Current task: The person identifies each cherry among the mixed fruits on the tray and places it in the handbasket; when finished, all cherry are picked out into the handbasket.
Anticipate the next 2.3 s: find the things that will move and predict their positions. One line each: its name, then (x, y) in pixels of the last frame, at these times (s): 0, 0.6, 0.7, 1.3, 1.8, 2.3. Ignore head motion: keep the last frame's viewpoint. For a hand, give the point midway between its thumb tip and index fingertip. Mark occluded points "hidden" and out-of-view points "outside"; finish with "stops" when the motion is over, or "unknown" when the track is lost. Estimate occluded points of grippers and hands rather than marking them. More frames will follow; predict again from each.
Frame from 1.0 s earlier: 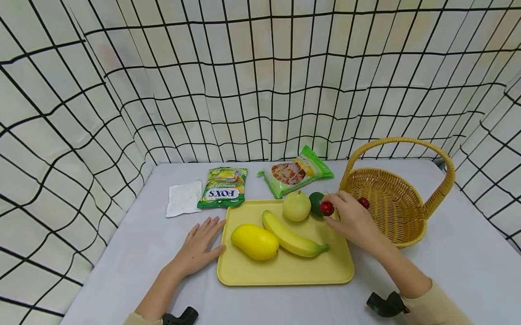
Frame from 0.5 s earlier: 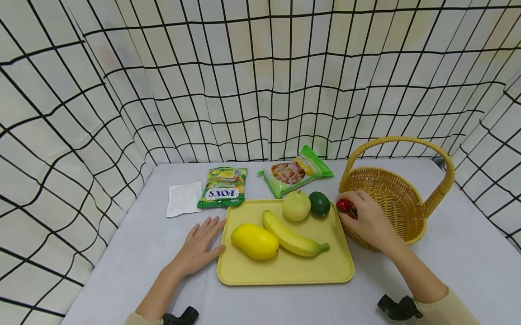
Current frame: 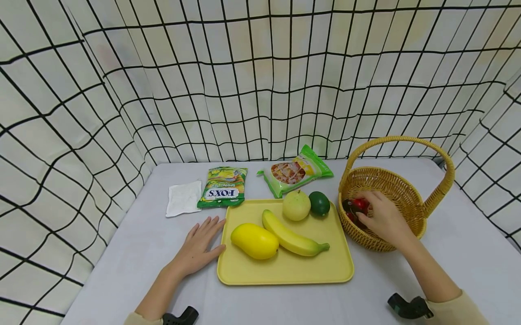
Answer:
red cherry: (360, 205) (369, 209) (370, 211) (372, 215) (371, 217) (371, 219)
right hand: (346, 205) (356, 210) (356, 211) (357, 216) stops

